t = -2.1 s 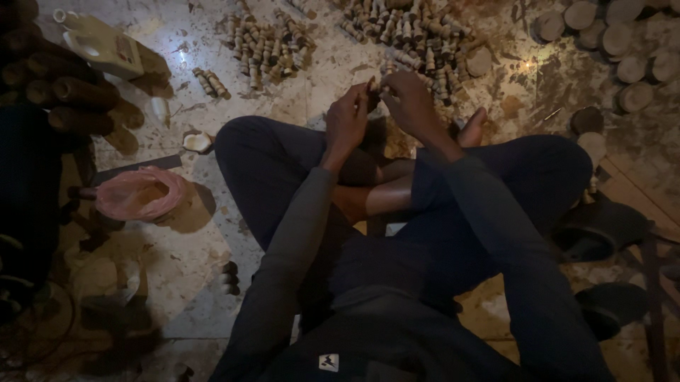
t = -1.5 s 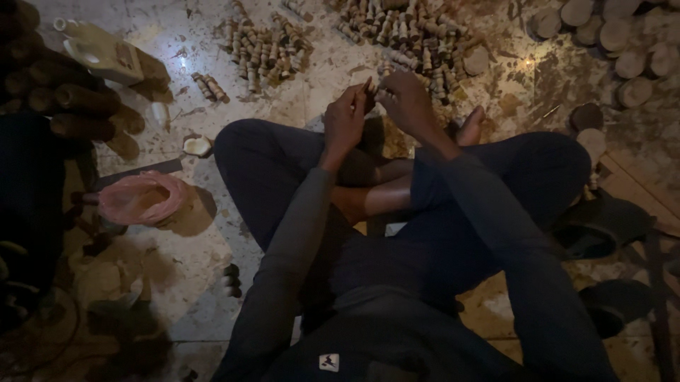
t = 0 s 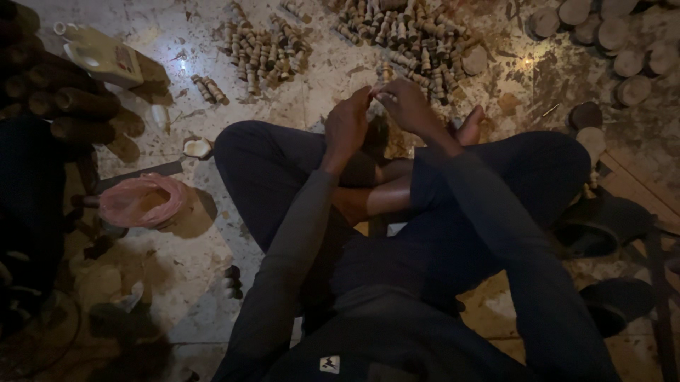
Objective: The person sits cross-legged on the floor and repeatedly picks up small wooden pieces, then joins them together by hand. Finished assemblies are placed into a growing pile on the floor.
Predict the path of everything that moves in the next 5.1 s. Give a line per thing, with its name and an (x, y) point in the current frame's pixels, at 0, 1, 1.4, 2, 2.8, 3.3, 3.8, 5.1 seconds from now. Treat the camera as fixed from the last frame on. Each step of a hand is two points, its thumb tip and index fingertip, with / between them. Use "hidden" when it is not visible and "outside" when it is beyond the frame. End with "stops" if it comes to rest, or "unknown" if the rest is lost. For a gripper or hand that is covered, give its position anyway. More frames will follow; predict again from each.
left hand: (365, 103)/(368, 87) (357, 92)/(360, 80) (355, 95)/(359, 79) (353, 96)/(358, 78) (358, 99)/(364, 80) (356, 103)/(362, 81) (362, 97)/(367, 77) (357, 102)/(366, 89)
right hand: (376, 96)/(376, 95) (381, 87)/(384, 79) (380, 88)/(382, 80) (370, 98)/(373, 98) (377, 90)/(385, 105) (374, 96)/(377, 99) (376, 94)/(380, 99) (374, 99)/(377, 93)

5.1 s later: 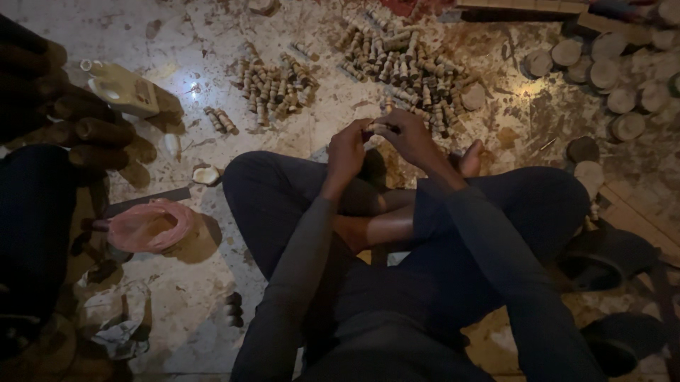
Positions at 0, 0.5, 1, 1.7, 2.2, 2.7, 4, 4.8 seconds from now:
small turned chess-like piece: (379, 127) (372, 127) (370, 127) (376, 121) (373, 120) (378, 127) (394, 103) (375, 113)
reddish-brown sandpaper piece: (367, 131) (363, 125) (362, 125) (362, 122) (361, 122) (363, 122) (356, 116) (364, 116)
left hand: (361, 132)/(369, 121) (361, 131)/(365, 115) (353, 125)/(363, 114) (356, 124)/(360, 112) (356, 127)/(358, 112) (359, 126)/(362, 111) (350, 120)/(351, 105) (361, 122)/(364, 103)
right hand: (377, 130)/(380, 125) (377, 132)/(382, 135) (376, 131)/(378, 129) (380, 124)/(386, 126) (377, 123)/(381, 123) (373, 125)/(383, 127) (390, 104)/(388, 94) (378, 120)/(384, 121)

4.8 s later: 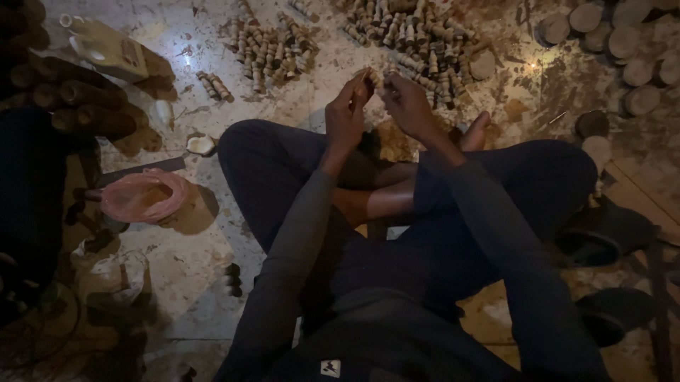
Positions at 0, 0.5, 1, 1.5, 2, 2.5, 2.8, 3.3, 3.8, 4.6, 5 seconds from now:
right hand: (381, 89)/(386, 91) (378, 99)/(381, 98) (375, 99)/(379, 102) (378, 93)/(386, 100) (390, 85)/(393, 83) (388, 84)/(385, 78) (383, 84)/(380, 84) (384, 84)/(387, 81) (388, 82)/(392, 82) (387, 83)/(394, 80) (382, 88)/(387, 84)

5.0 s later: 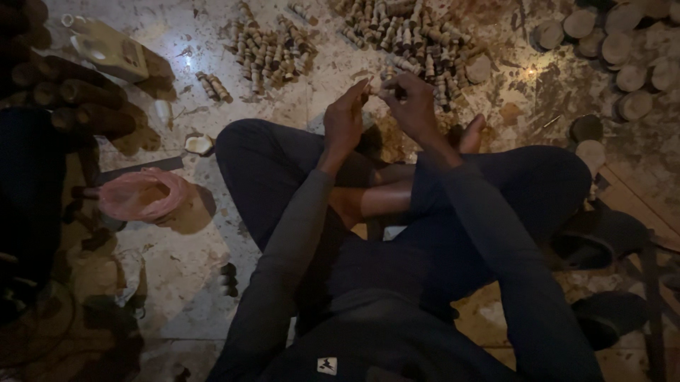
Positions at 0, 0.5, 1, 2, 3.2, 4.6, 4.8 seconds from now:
small turned chess-like piece: (380, 92) (379, 93) (378, 92) (379, 85) (382, 90) (380, 88) (407, 63)
right hand: (380, 90)/(385, 87) (376, 88)/(384, 91) (377, 88)/(382, 88) (379, 85)/(385, 81) (376, 85)/(383, 88) (373, 88)/(386, 88) (404, 62)/(413, 60)

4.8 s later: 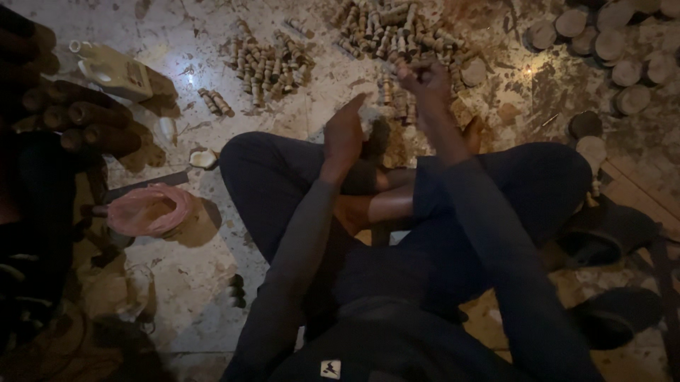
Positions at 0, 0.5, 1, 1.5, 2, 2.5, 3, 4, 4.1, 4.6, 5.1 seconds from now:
small turned chess-like piece: (404, 70) (396, 71) (376, 89) (380, 87) (380, 95) (378, 104) (380, 98) (379, 98) stops
reddish-brown sandpaper piece: (359, 101) (362, 97) (358, 95) (367, 89) (369, 100) (371, 110) hidden hidden (371, 101) (368, 109) (363, 107)
left hand: (355, 115)/(364, 91) (356, 103)/(359, 91) (355, 102)/(360, 83) (362, 109)/(374, 85) (365, 115)/(374, 94) (368, 113)/(372, 107) (367, 113)/(372, 98) (366, 110)/(369, 92) (368, 103)/(368, 89) (369, 98)/(375, 101) (365, 97)/(372, 103)
right hand: (400, 69)/(409, 67) (396, 76)/(400, 71) (382, 95)/(383, 83) (385, 88)/(388, 99) (380, 88)/(384, 97) (382, 108)/(379, 99) (377, 99)/(381, 93) (376, 99)/(380, 96) (378, 100)/(382, 96) (378, 96)/(377, 94) (375, 96)/(387, 109)

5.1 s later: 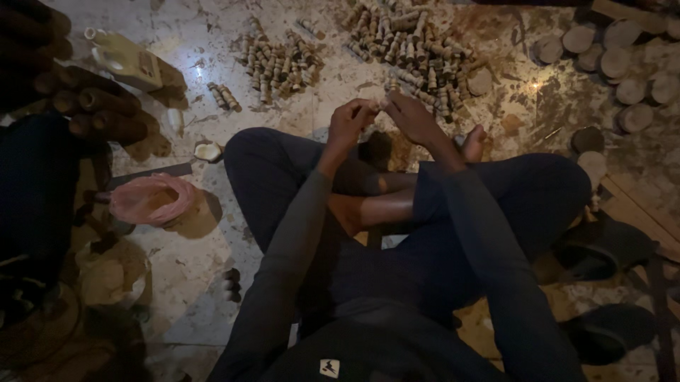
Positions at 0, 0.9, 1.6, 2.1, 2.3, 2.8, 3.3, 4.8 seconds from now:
small turned chess-like piece: (380, 105) (378, 98) (376, 101) (374, 102) (374, 107) (392, 93) (391, 101) (382, 104)
reddish-brown sandpaper piece: (369, 110) (366, 108) (363, 99) (362, 101) (362, 107) (359, 98) (357, 98) (366, 102)
left hand: (372, 100)/(378, 106) (365, 95)/(372, 96) (361, 97)/(367, 89) (357, 98)/(362, 92) (358, 96)/(368, 95) (349, 90)/(357, 83) (352, 89)/(357, 83) (361, 99)/(373, 90)
right hand: (381, 100)/(393, 113) (384, 98)/(383, 90) (378, 108)/(386, 100) (379, 105)/(383, 98) (376, 112)/(381, 106) (390, 97)/(395, 93) (385, 95)/(384, 87) (380, 102)/(381, 106)

